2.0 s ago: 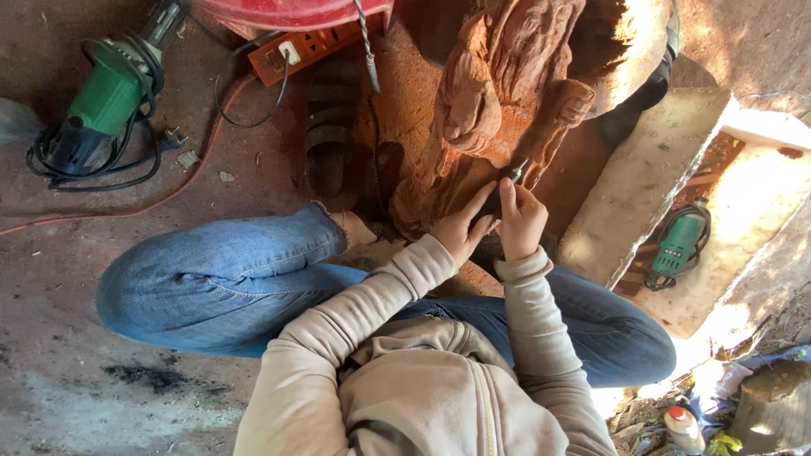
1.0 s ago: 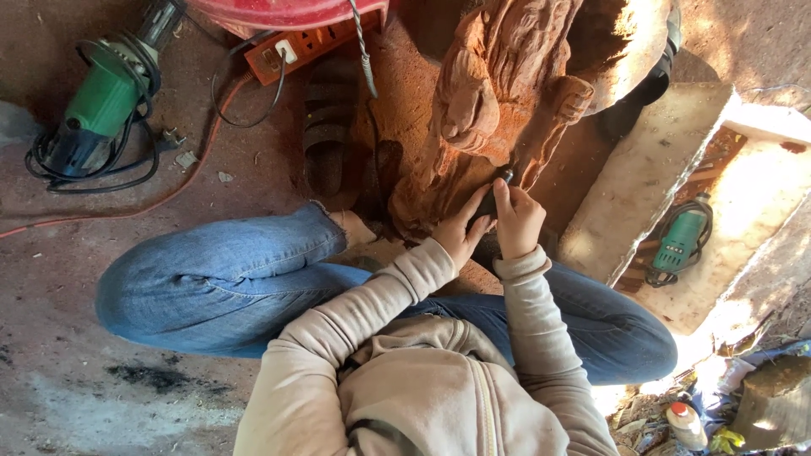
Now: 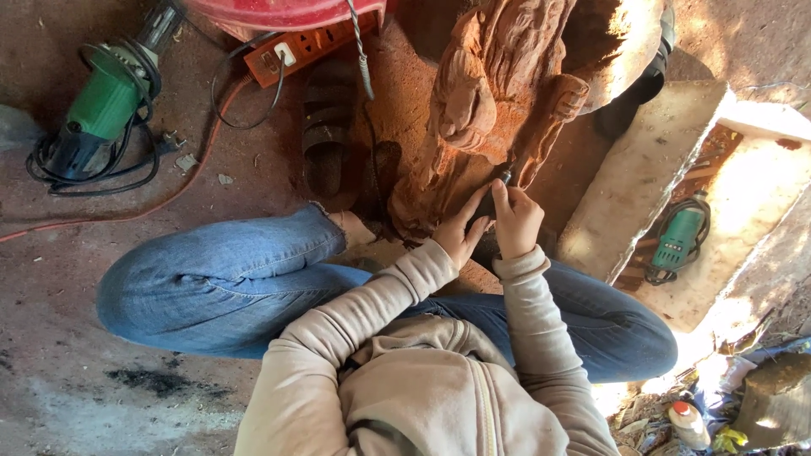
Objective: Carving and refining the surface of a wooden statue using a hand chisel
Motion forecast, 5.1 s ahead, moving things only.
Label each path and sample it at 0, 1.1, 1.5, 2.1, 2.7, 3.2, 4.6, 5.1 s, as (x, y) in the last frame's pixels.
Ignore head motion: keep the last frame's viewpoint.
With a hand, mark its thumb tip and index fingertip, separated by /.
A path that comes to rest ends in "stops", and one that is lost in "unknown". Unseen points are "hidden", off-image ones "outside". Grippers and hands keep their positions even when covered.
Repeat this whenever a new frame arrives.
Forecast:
black handheld rotary carving tool: (488, 205) (470, 229) (469, 235) (465, 236) (456, 221) (456, 218) (453, 207) (451, 204)
left hand: (489, 219)/(489, 187) (472, 249)/(467, 210) (476, 250)/(467, 212) (468, 250)/(459, 212) (459, 234)/(453, 199) (460, 232)/(457, 195) (452, 225)/(456, 191) (454, 220)/(458, 185)
right hand: (496, 182)/(496, 204) (472, 202)/(482, 222) (469, 199)/(478, 217) (470, 198)/(474, 215) (472, 192)/(465, 212) (468, 189)/(462, 208) (470, 184)/(452, 208) (469, 181)/(449, 204)

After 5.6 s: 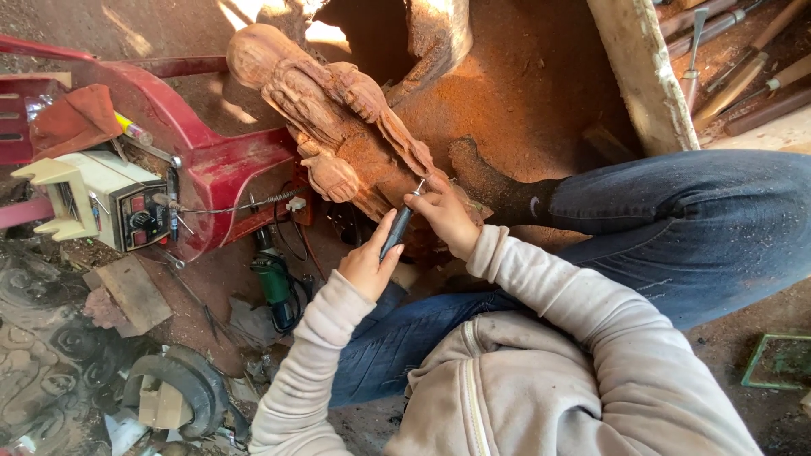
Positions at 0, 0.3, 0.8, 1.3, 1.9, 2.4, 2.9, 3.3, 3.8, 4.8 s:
black handheld rotary carving tool: (398, 228) (398, 226) (401, 224) (397, 224) (446, 235) (447, 235) (455, 249) (485, 237) (491, 228) (482, 228)
left hand: (401, 249)/(395, 212) (401, 248)/(396, 209) (404, 246)/(399, 206) (397, 245)/(393, 205) (457, 252)/(431, 213) (461, 250)/(429, 212) (473, 268)/(439, 235) (520, 246)/(485, 214) (532, 234)/(497, 198) (511, 236)/(479, 197)
right hand: (408, 200)/(413, 217) (404, 196)/(403, 208) (407, 194)/(402, 197) (401, 194)/(397, 199) (436, 193)/(433, 209) (433, 192)/(436, 213) (435, 218)/(454, 226) (448, 216)/(467, 219) (445, 211)/(469, 218) (445, 204)/(466, 211)

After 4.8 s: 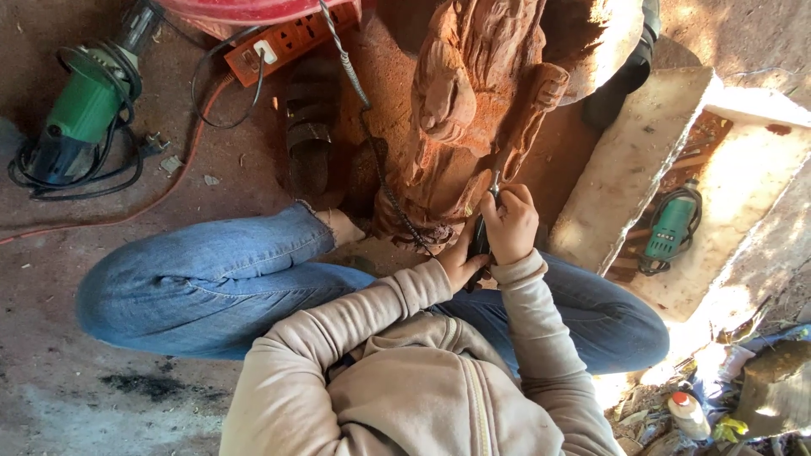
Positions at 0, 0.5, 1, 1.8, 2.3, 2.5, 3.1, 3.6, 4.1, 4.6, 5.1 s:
black handheld rotary carving tool: (482, 234) (484, 239) (482, 252) (489, 255) (478, 255) (476, 256) (473, 254) (474, 256) (473, 254) (474, 253) (468, 256)
left hand: (494, 255)/(483, 209) (497, 263)/(486, 224) (489, 275)/(483, 244) (477, 273)/(476, 239) (469, 271)/(465, 237) (470, 272)/(467, 239) (466, 273)/(463, 236) stops
right hand: (484, 195)/(494, 213) (485, 199)/(496, 217) (489, 213)/(494, 229) (515, 232)/(517, 229) (500, 228)/(501, 231) (498, 228)/(499, 234) (495, 229)/(495, 232) (496, 229)/(496, 236) (492, 227)/(493, 232) (496, 226)/(496, 230) (483, 222)/(487, 225)

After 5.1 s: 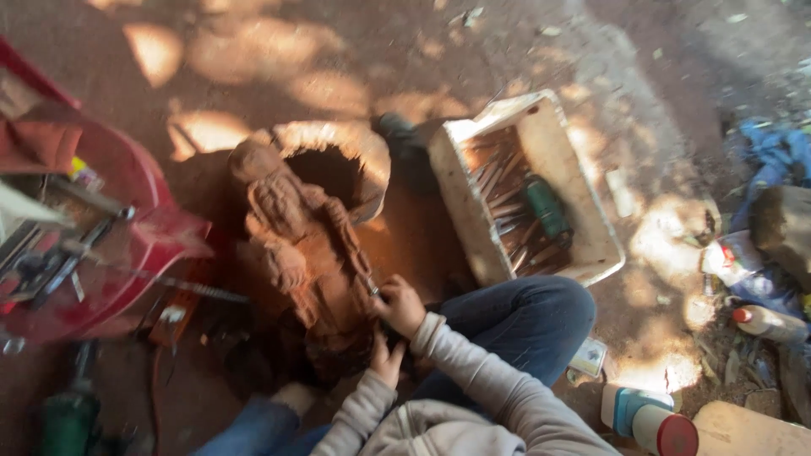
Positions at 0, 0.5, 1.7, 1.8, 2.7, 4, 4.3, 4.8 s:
black handheld rotary carving tool: (389, 329) (372, 319) (370, 317) (371, 317) (375, 318) (375, 322) stops
left hand: (403, 343)/(379, 318) (393, 328)/(364, 308) (389, 330)/(363, 308) (390, 329)/(366, 307) (395, 322)/(365, 308) (391, 327)/(364, 310) stops
right hand: (373, 300)/(379, 299) (350, 294)/(365, 297) (350, 290)/(365, 295) (352, 290)/(368, 295) (351, 290)/(365, 298) stops

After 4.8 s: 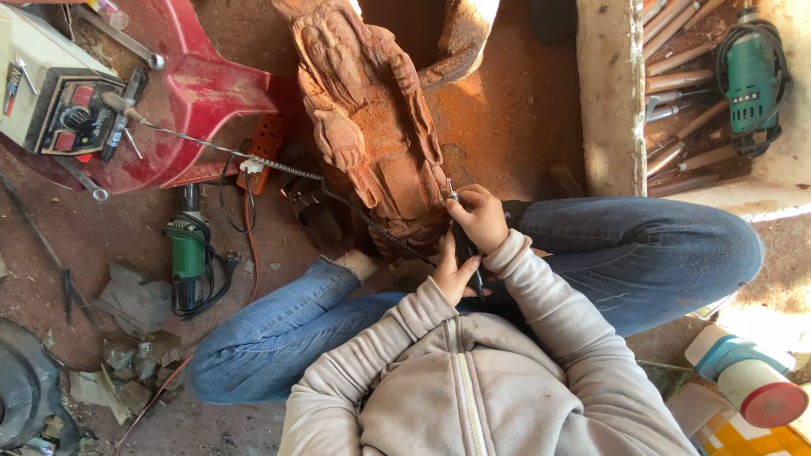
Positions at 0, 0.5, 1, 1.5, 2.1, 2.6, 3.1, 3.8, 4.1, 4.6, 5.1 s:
black handheld rotary carving tool: (464, 242) (462, 241) (460, 240) (461, 240) (450, 237) (414, 257) (408, 255) (404, 246) (407, 246) stops
left hand: (479, 255)/(455, 224) (478, 254)/(453, 226) (476, 252)/(449, 224) (478, 246)/(453, 221) (460, 259)/(445, 227) (428, 276)/(425, 258) (416, 274)/(412, 257) (414, 260)/(404, 244) (417, 262)/(407, 248) (421, 254)/(411, 240) (424, 253)/(412, 239)
right hand: (447, 203)/(457, 212) (446, 205)/(455, 212) (444, 207)/(458, 215) (438, 210)/(453, 214) (439, 214)/(449, 222) (398, 242)/(412, 250) (396, 235)/(413, 253) (392, 222)/(417, 240) (390, 224)/(416, 237) (393, 218)/(418, 233) (393, 217)/(417, 230)

